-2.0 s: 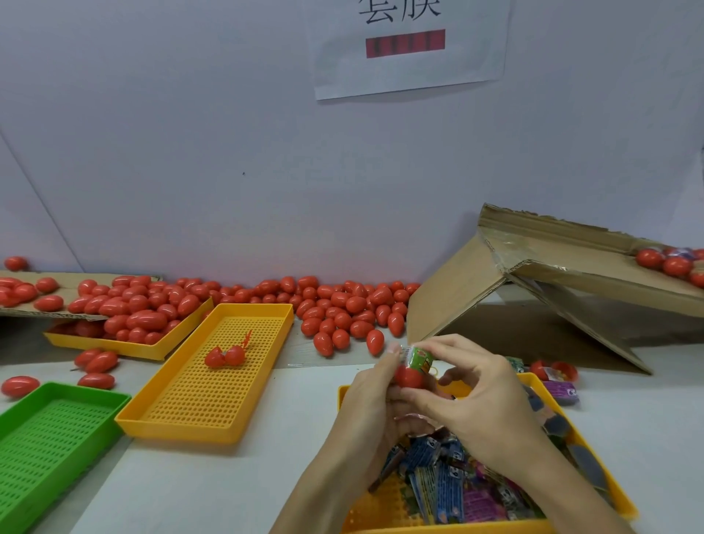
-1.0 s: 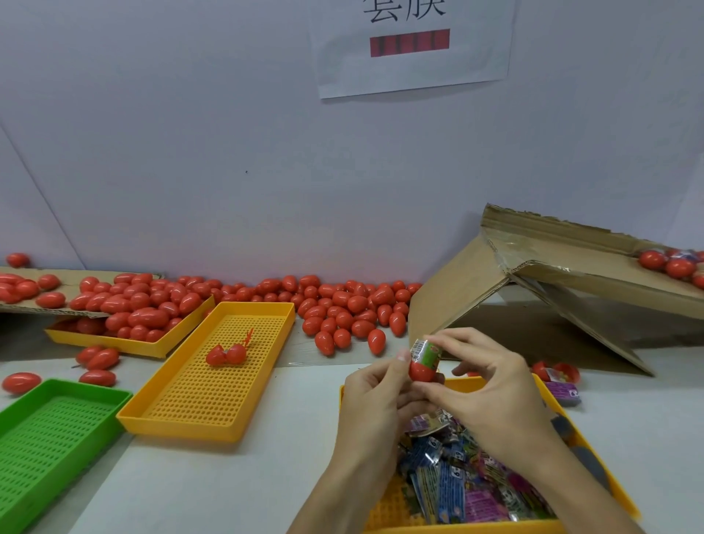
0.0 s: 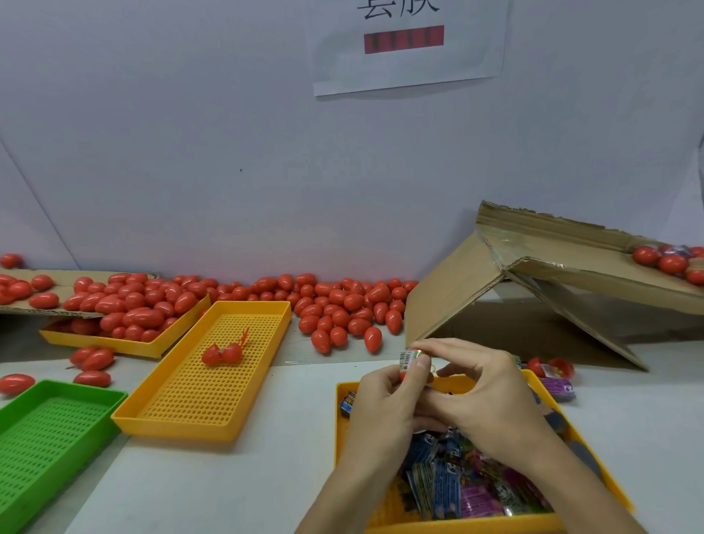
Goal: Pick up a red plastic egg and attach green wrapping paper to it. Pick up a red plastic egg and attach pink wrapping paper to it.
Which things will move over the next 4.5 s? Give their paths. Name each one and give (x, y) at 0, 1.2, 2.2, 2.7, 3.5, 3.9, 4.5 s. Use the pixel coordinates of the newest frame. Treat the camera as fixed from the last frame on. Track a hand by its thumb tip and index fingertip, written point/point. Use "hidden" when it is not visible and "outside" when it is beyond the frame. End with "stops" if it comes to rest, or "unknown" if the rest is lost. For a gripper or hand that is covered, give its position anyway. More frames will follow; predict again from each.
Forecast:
red plastic egg: (411, 372) (415, 367) (403, 361) (397, 349) (433, 284) (557, 242) hidden
green wrapper sleeve: (410, 360) (416, 363) (403, 356) (394, 353) (431, 279) (555, 241) hidden
left hand: (429, 355)/(443, 380) (405, 352)/(424, 362) (395, 355)/(428, 355) (418, 357)/(396, 345) (448, 258)/(432, 275) (464, 215)/(461, 226) (377, 330)/(378, 326)
right hand: (414, 387)/(408, 341) (402, 386)/(402, 330) (408, 378)/(406, 340) (420, 355)/(409, 341) (439, 347)/(420, 334) (443, 354)/(424, 341) (440, 362)/(417, 353)

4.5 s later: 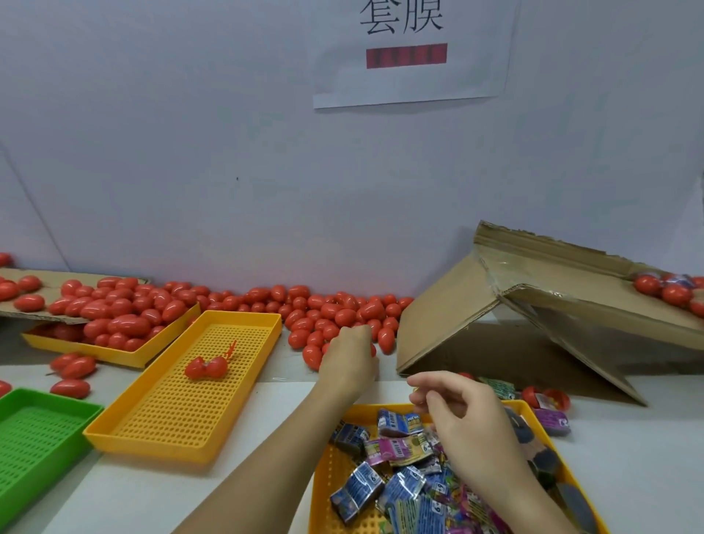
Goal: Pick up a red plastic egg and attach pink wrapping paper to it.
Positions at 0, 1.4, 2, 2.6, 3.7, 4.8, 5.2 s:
red plastic egg: hidden (392, 385) (381, 390) (345, 372) (357, 404) (358, 409) (353, 401)
pink wrapper sleeve: (385, 449) (385, 449) (385, 449) (385, 449) (414, 396) (405, 402) (397, 402)
left hand: (368, 349)/(369, 345) (395, 381)/(400, 376) (373, 379)/(415, 397) (356, 365)/(351, 369) (398, 398)/(399, 402) (414, 403)/(403, 409) (386, 398)/(400, 394)
right hand: (430, 388)/(406, 379) (410, 383)/(400, 366) (430, 369)/(403, 358) (418, 410)/(406, 412) (419, 377)/(409, 376) (415, 381)/(399, 396) (408, 393)/(397, 424)

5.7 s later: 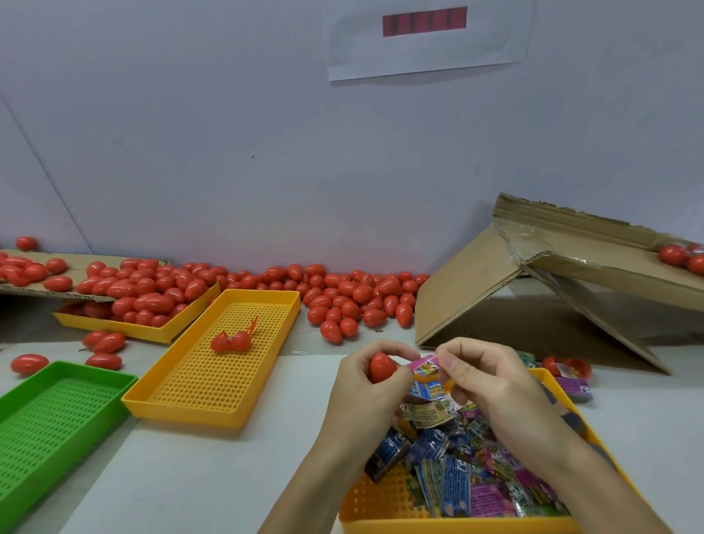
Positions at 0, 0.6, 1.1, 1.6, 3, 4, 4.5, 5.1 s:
red plastic egg: (382, 368) (380, 368) (379, 366) (376, 369) (413, 368) (423, 366) stops
pink wrapper sleeve: (426, 366) (425, 360) (421, 355) (424, 364) (433, 355) stops
left hand: (410, 369)/(424, 363) (413, 359)/(424, 361) (411, 356)/(421, 353) (410, 352)/(424, 350) (444, 375)/(417, 353) stops
right hand: (431, 347)/(424, 375) (442, 355)/(427, 360) (440, 351)/(424, 362) (436, 351)/(421, 360) (443, 347)/(428, 350) (444, 356)/(435, 329) (441, 363)/(437, 327) (438, 366)/(432, 332)

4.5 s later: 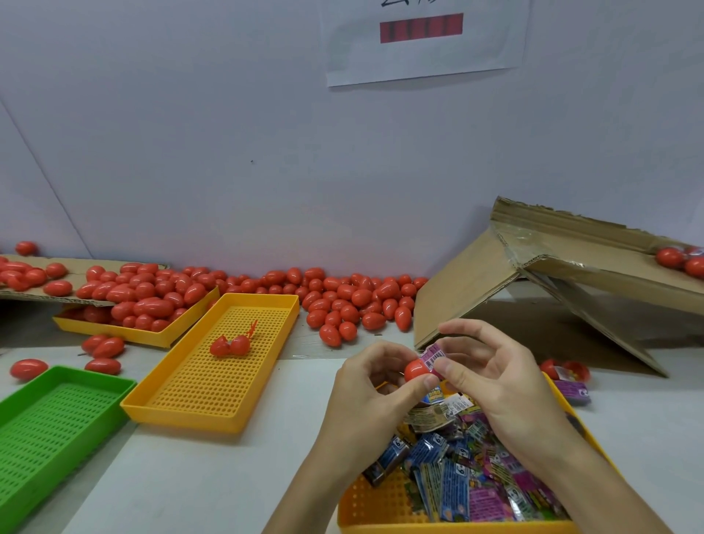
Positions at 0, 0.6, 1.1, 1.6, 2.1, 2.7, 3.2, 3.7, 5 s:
pink wrapper sleeve: (432, 357) (428, 360) (429, 350) (417, 355) (405, 366) (414, 365) (421, 370) (420, 375) (428, 380)
left hand: (439, 377)/(427, 362) (438, 377)/(426, 360) (425, 358)/(429, 349) (413, 354)/(424, 357) (426, 356)/(444, 379) (428, 355)/(446, 378) (423, 354)/(446, 369) (412, 351)/(439, 380) (425, 361)/(433, 377)
right hand: (439, 367)/(435, 331) (436, 370)/(430, 336) (430, 362)/(427, 332) (407, 384)/(415, 346) (409, 399)/(404, 362) (415, 381)/(413, 352) (417, 385)/(408, 356) (413, 397)/(405, 358) (413, 396)/(405, 366)

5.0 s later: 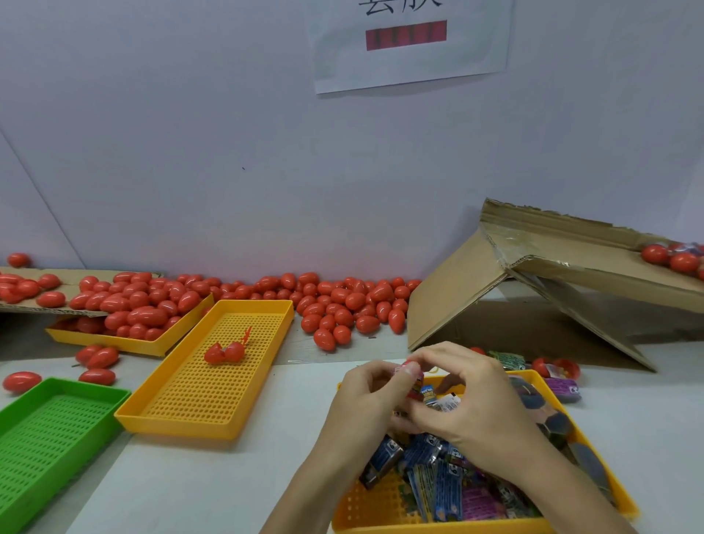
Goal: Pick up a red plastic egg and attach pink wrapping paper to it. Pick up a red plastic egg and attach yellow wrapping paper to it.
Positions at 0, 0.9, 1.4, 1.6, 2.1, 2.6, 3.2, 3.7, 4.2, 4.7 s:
red plastic egg: (412, 377) (391, 360) (356, 349) (350, 350) (359, 342) (418, 304) (629, 249) stops
pink wrapper sleeve: (415, 382) (391, 354) (357, 346) (351, 347) (359, 344) (418, 308) (625, 247) stops
red plastic egg: (367, 325) (367, 325) (367, 325) (367, 325) (367, 325) (367, 325) (367, 325) (367, 325) (374, 337) (382, 349)
left hand: (417, 363)/(425, 378) (389, 352)/(420, 358) (381, 341)/(362, 338) (380, 343)/(356, 337) (377, 338)/(365, 337) (407, 304)/(413, 305) (474, 239)/(481, 242) (355, 333)/(352, 323) (372, 313)/(368, 307) (373, 342)/(394, 345)
right hand: (404, 397)/(397, 368) (407, 379)/(400, 340) (416, 362)/(409, 335) (416, 365)/(407, 336) (416, 364)/(406, 337) (430, 349)/(421, 329) (433, 354)/(420, 338) (416, 370)/(406, 354) (419, 369)/(410, 358) (418, 361)/(408, 344)

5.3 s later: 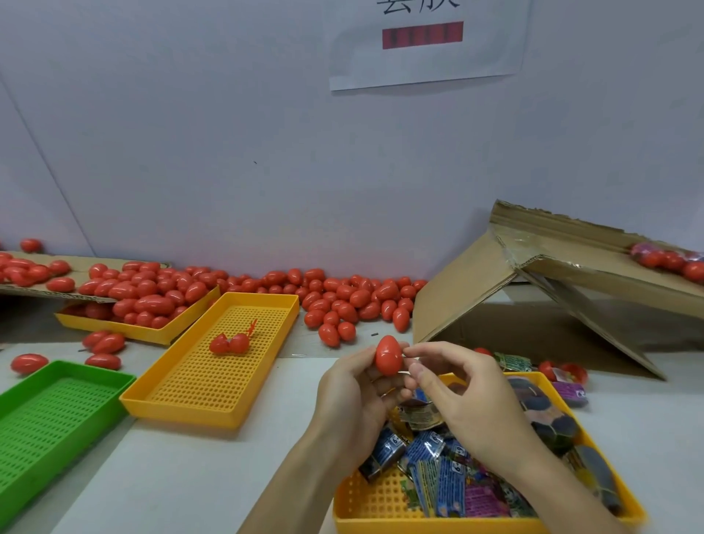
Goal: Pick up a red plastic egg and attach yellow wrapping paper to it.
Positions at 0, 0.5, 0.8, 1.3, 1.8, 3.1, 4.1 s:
red plastic egg: (388, 356) (402, 361) (417, 353) (375, 345) (370, 353) (372, 370) (387, 375)
yellow wrapper sleeve: (420, 416) (420, 416) (420, 416) (420, 416) (419, 419) (415, 355) (432, 364)
left hand: (385, 347)/(415, 351) (424, 363)/(408, 347) (431, 369)/(418, 343) (374, 339)/(382, 328) (369, 341)/(372, 336) (427, 360)/(408, 380) (428, 360)/(429, 356)
right hand: (410, 364)/(400, 351) (415, 365)/(405, 347) (430, 354)/(411, 343) (450, 340)/(432, 335) (384, 419)/(396, 403) (423, 359)/(412, 355) (436, 348)/(415, 365)

